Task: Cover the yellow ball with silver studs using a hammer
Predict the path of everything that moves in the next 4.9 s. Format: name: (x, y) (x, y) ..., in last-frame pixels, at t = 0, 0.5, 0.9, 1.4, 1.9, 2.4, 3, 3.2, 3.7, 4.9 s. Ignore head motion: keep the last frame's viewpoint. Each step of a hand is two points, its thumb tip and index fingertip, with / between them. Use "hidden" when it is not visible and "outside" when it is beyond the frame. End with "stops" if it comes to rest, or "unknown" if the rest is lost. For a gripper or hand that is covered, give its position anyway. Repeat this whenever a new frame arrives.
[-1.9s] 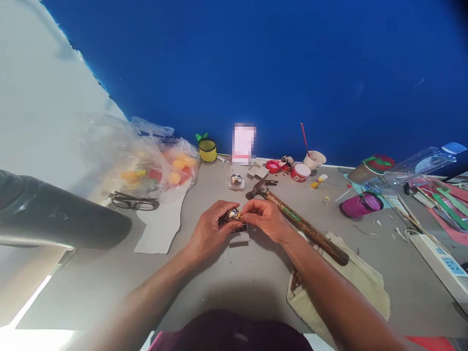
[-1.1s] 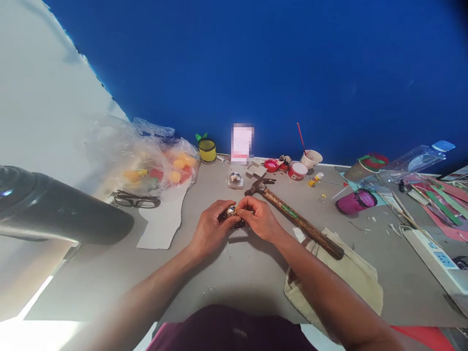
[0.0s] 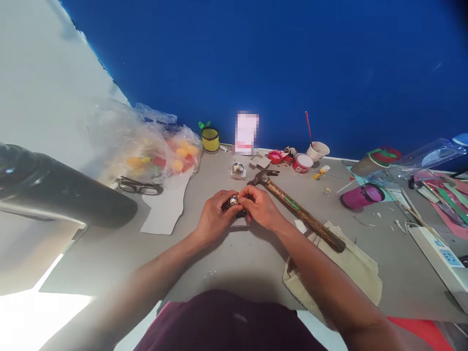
yellow ball with silver studs: (234, 201) (229, 193) (224, 190) (222, 191) (223, 188) (224, 187) (215, 184) (214, 184) (216, 186) (224, 190)
wooden-handled claw hammer: (297, 209) (297, 208) (298, 205) (280, 196) (284, 195) (298, 202) (296, 208) stops
left hand: (241, 205)/(243, 201) (237, 201)/(235, 185) (228, 194)/(229, 185) (229, 195)/(229, 187) (230, 195)/(227, 183) (222, 186)/(226, 178) (208, 176)/(225, 182) (207, 176)/(222, 182) (211, 178)/(224, 184) (224, 190)/(228, 180)
right hand: (238, 199)/(241, 203) (265, 189)/(269, 183) (271, 191)/(275, 190) (259, 191)/(255, 182) (261, 188)/(259, 183) (272, 186)/(271, 182) (265, 189)/(265, 186) (242, 207)/(240, 207) (238, 211)/(234, 215) (240, 203)/(241, 200)

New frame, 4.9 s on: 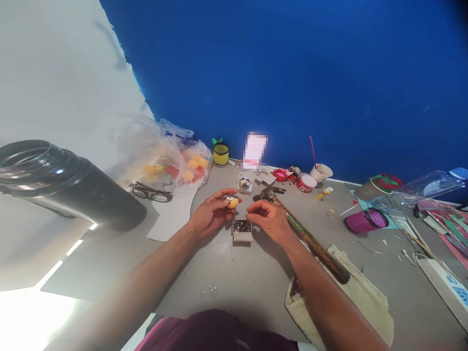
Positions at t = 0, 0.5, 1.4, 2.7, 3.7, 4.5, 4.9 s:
yellow ball with silver studs: (232, 202) (239, 207) (236, 205) (240, 212) (238, 209) (232, 201) (230, 204)
wooden-handled claw hammer: (301, 230) (301, 230) (301, 230) (301, 230) (301, 230) (303, 227) (287, 218)
silver stud: (246, 215) (250, 214) (256, 206) (244, 214) (242, 211) hidden hidden
left hand: (232, 202)/(237, 193) (241, 212)/(240, 202) (235, 201)/(239, 200) (239, 207)/(244, 215) (240, 208)/(243, 211) (239, 208)/(234, 197) (239, 205)/(237, 199)
right hand: (246, 217)/(247, 214) (253, 214)/(255, 207) (259, 206)/(259, 209) (245, 217)/(246, 218) (242, 212)/(244, 214) (277, 207)/(280, 206) (265, 205)/(262, 198)

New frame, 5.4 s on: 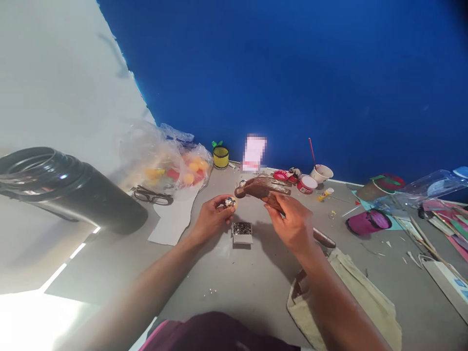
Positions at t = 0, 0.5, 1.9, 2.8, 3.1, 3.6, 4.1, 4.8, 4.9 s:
yellow ball with silver studs: (230, 204) (231, 203) (231, 208) (231, 207) (232, 207) (240, 214) stops
wooden-handled claw hammer: (287, 212) (302, 229) (301, 232) stops
left hand: (237, 210)/(235, 201) (238, 213)/(235, 198) (237, 217)/(236, 203) (236, 216)/(235, 203) (237, 216)/(237, 202) (243, 221)/(245, 207) stops
right hand: (267, 206)/(265, 198) (275, 207)/(274, 198) (245, 228)/(246, 233) (239, 227)/(241, 231) (249, 212)/(247, 216) (251, 214)/(251, 214) (247, 219)/(247, 218) stops

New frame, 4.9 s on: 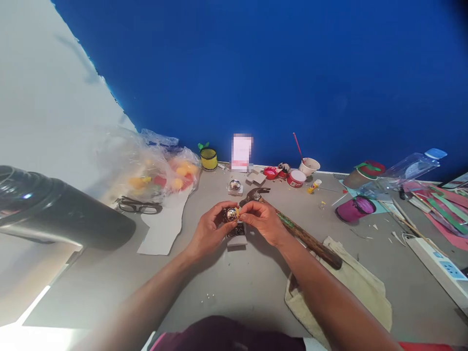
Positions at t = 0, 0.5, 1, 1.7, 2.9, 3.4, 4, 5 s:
yellow ball with silver studs: (233, 214) (232, 214) (232, 215) (231, 214) (221, 207) stops
wooden-handled claw hammer: (292, 226) (292, 226) (292, 226) (292, 226) (283, 208) (278, 204) (291, 210) (289, 226)
left hand: (236, 221)/(236, 207) (236, 221)/(235, 207) (235, 223)/(235, 209) (236, 220)/(233, 209) (228, 210)/(225, 203) (230, 212)/(227, 203) (231, 211)/(225, 200) (226, 205)/(225, 203)
right hand: (239, 217)/(241, 216) (238, 218)/(239, 217) (238, 218)/(239, 217) (237, 214)/(239, 218) (264, 201)/(266, 195) (261, 200)/(260, 194) (267, 201)/(267, 193) (235, 231)/(235, 235)

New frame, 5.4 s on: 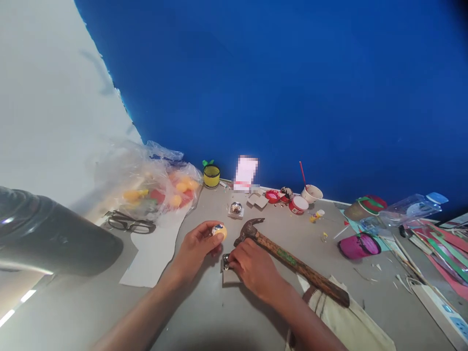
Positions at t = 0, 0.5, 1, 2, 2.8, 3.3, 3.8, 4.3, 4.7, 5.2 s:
yellow ball with silver studs: (219, 232) (221, 232) (227, 245) (229, 250) (230, 253) (230, 253) (226, 247) (220, 243) (219, 244) (216, 241)
wooden-handled claw hammer: (294, 263) (294, 263) (294, 263) (294, 263) (294, 263) (294, 263) (294, 262) (280, 245) (283, 250) (283, 246)
silver stud: hidden (230, 262) (248, 246) (235, 252) (236, 253) (235, 252) hidden hidden hidden hidden
left hand: (226, 232)/(223, 228) (228, 236)/(224, 228) (235, 255)/(232, 233) (234, 261)/(233, 242) (235, 264)/(232, 246) (238, 262)/(233, 247) (234, 256)/(230, 233) (229, 249)/(224, 237) (228, 250)/(221, 235) (224, 248)/(219, 234)
right hand: (232, 263)/(232, 265) (230, 259)/(233, 263) (250, 242)/(253, 247) (237, 255)/(237, 253) (237, 256)/(238, 257) (236, 254)/(236, 256) (264, 247)/(269, 239) (262, 239)/(260, 229) (263, 240)/(259, 231) (263, 240)/(261, 236)

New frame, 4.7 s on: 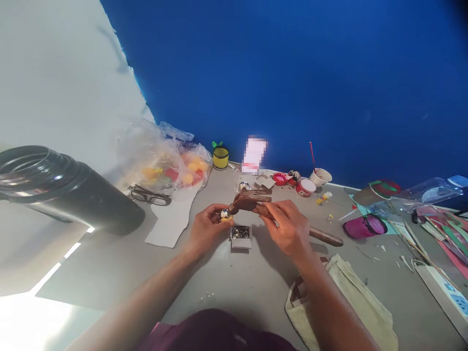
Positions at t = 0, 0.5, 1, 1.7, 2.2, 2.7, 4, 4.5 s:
yellow ball with silver studs: (227, 215) (224, 213) (229, 213) (227, 216) (228, 219) (226, 217) (229, 218) (230, 225)
wooden-handled claw hammer: (287, 220) (287, 216) (304, 230) (302, 238) stops
left hand: (235, 220)/(229, 209) (232, 219)/(227, 207) (234, 219)/(233, 205) (224, 213)/(235, 207) (227, 214)/(238, 210) (235, 222)/(235, 211) (235, 227)/(235, 208) (237, 231)/(237, 218)
right hand: (268, 212)/(265, 204) (268, 212)/(266, 208) (275, 213)/(275, 207) (248, 224)/(247, 223) (235, 234)/(238, 234) (237, 232)/(240, 234) (247, 217)/(245, 221) (245, 227)/(244, 226)

